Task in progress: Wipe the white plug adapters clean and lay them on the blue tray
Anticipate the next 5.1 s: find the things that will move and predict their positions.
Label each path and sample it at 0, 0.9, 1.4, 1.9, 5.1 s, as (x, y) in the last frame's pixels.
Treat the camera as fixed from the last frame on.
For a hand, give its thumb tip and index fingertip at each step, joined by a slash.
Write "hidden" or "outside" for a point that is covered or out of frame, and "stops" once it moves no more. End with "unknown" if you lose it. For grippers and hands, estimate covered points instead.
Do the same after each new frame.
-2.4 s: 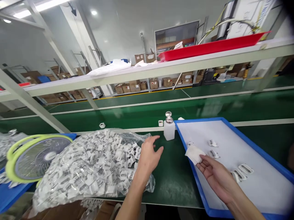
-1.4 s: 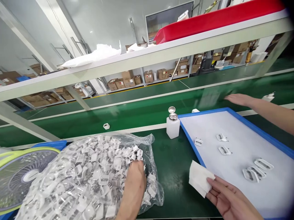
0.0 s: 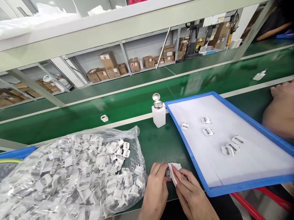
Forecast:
white wiping cloth: (175, 170) (176, 168) (180, 176) hidden (202, 162)
white plug adapter: (169, 173) (172, 173) (173, 180) (167, 169) (203, 141)
left hand: (163, 179)/(174, 169) (162, 176)/(173, 166) (159, 180)/(169, 171) (170, 169)/(170, 163) (148, 162)/(153, 154)
right hand: (180, 187)/(169, 173) (178, 180)/(167, 169) (180, 168)/(173, 171) unknown

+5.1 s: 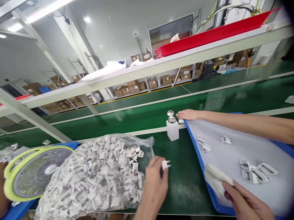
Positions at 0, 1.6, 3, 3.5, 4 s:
white wiping cloth: (217, 181) (204, 191) (287, 203) (231, 188) (195, 179)
white plug adapter: (165, 165) (177, 183) (211, 199) (193, 191) (179, 184)
left hand: (161, 166)/(166, 161) (177, 187)/(179, 177) (206, 203)/(207, 194) unknown
right hand: (220, 188)/(219, 182) (211, 199)/(202, 183) (292, 212)/(284, 207) unknown

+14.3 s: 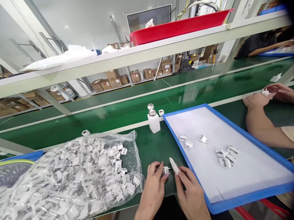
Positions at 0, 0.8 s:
white wiping cloth: (175, 166) (173, 175)
left hand: (163, 175)/(164, 161) (159, 174)/(168, 168)
right hand: (178, 176)/(173, 170) (174, 186)/(165, 180)

